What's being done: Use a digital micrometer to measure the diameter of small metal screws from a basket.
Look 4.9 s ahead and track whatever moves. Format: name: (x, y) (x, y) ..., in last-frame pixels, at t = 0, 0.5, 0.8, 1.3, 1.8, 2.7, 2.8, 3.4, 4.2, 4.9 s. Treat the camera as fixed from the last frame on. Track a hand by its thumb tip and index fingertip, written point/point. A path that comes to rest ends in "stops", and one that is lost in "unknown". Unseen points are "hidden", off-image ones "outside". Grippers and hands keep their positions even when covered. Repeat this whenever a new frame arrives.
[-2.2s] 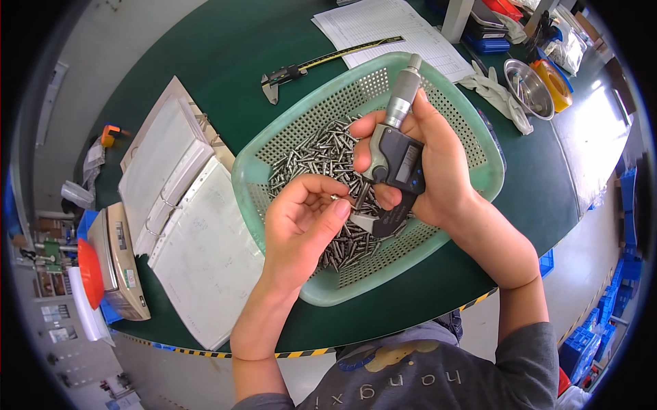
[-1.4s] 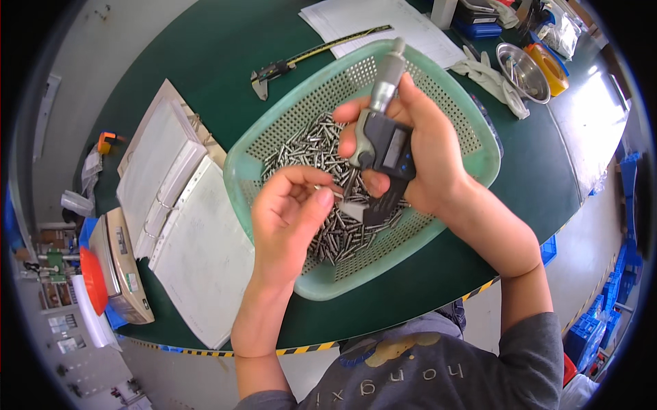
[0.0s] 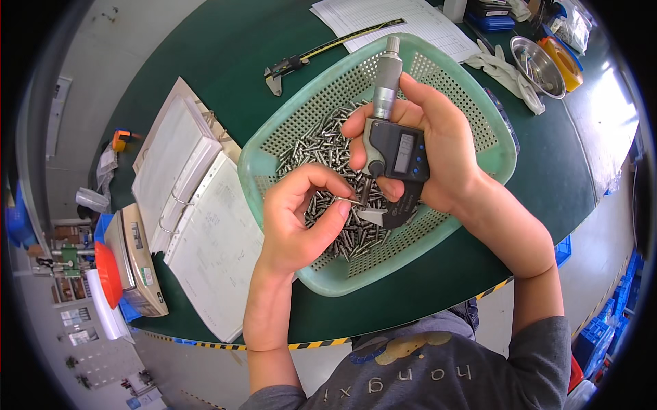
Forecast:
left hand: (345, 206)/(343, 192) (346, 210)/(342, 194) (324, 181)/(319, 168) (361, 223)/(360, 206) (351, 199)/(353, 188) (338, 190)/(340, 178) (339, 192)/(341, 180) (340, 193)/(336, 180) (354, 198)/(352, 188) (346, 192)/(345, 183)
right hand: (407, 75)/(354, 128) (400, 69)/(352, 134) (416, 68)/(353, 113) (415, 70)/(356, 114) (416, 71)/(356, 115) (414, 73)/(356, 118) (411, 68)/(356, 120) (402, 71)/(348, 125) (416, 71)/(356, 114) (416, 73)/(357, 116)

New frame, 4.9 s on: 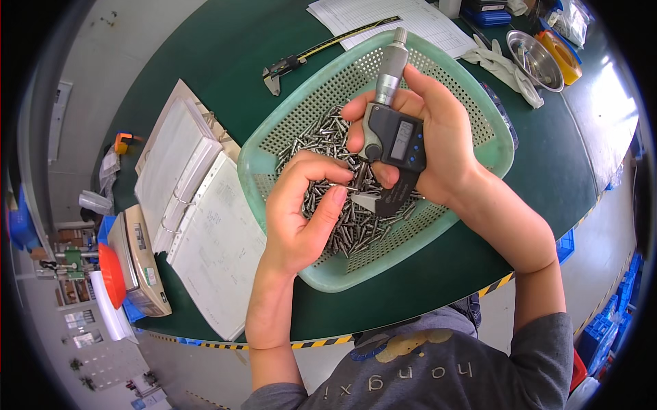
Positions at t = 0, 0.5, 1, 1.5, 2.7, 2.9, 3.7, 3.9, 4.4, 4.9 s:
left hand: (343, 187)/(342, 179) (345, 192)/(343, 180) (335, 188)/(334, 175) (347, 216)/(342, 197) (347, 183)/(346, 184) (348, 185)/(346, 184) (333, 185)/(335, 178) (318, 176)/(314, 162) (358, 224)/(365, 214) (347, 205)/(350, 180)

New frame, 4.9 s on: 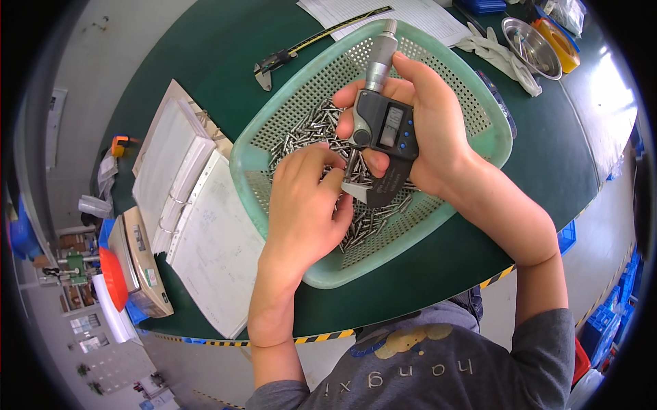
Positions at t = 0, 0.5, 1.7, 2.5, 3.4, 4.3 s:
digital micrometer: (383, 121) hidden (380, 134) (373, 144) (373, 149) (384, 126)
small metal screw: hidden hidden (337, 190) (329, 202) hidden hidden
small metal screw: hidden hidden hidden hidden (322, 182) (339, 186)
left hand: (341, 200)/(343, 174) (335, 201)/(329, 189) (325, 201)/(324, 185) (323, 202)/(322, 190) (331, 189)/(331, 185) (330, 183)/(328, 186)

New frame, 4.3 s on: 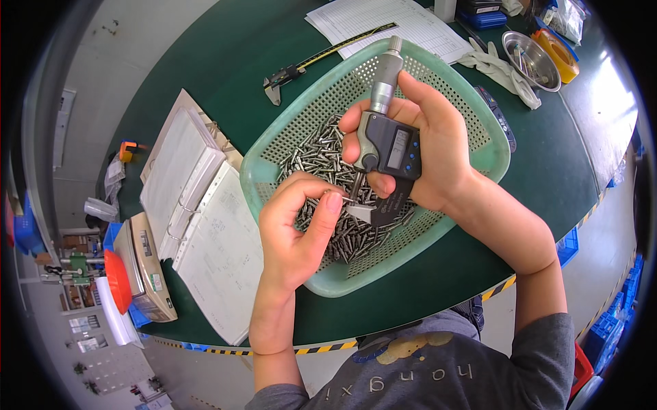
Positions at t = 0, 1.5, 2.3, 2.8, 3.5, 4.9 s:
digital micrometer: (388, 143) (382, 151) (384, 154) (386, 150) (387, 149) (382, 156)
small metal screw: hidden hidden (321, 201) (341, 203) (342, 205) hidden
left hand: (337, 196)/(335, 199) (338, 210)/(340, 203) (318, 205)/(314, 200) (340, 212)/(337, 199) (338, 212)/(334, 204) unknown
right hand: (403, 72)/(349, 121) (392, 73)/(344, 133) (389, 77)/(342, 139) (396, 77)/(346, 131) (397, 75)/(346, 130) (391, 75)/(340, 144)

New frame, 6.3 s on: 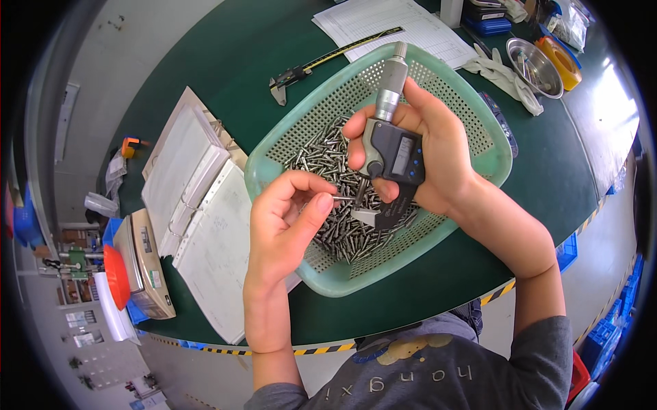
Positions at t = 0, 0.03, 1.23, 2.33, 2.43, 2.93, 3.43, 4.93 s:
digital micrometer: (392, 151) (392, 151) (391, 153) (414, 145) (414, 146) (397, 146) (395, 147) (387, 156)
left hand: (329, 197)/(330, 188) (329, 198)/(330, 189) (343, 203)/(340, 186) (361, 191)/(356, 191) (341, 181)/(339, 178) (341, 194)/(342, 186) (346, 201)/(347, 186) (332, 192)/(331, 190)
right hand: (410, 78)/(353, 127) (409, 78)/(353, 129) (407, 68)/(360, 131) (424, 69)/(378, 125) (419, 68)/(369, 123) (408, 77)/(358, 123) (407, 84)/(359, 129) (398, 78)/(348, 141)

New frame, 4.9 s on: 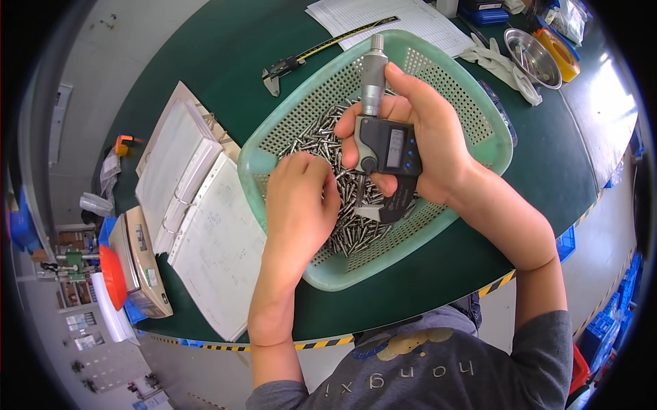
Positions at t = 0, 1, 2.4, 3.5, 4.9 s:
digital micrometer: (384, 143) (386, 139) (384, 141) (387, 137) (389, 131)
small metal screw: hidden hidden (330, 161) (342, 188) hidden
left hand: (328, 183)/(327, 181) (346, 200)/(345, 193) (333, 172)/(326, 162) (322, 178)/(310, 159) (333, 186)/(329, 171)
right hand: (395, 64)/(343, 128) (400, 65)/(349, 120) (398, 68)/(346, 124) (395, 57)/(351, 121) (407, 63)/(354, 109)

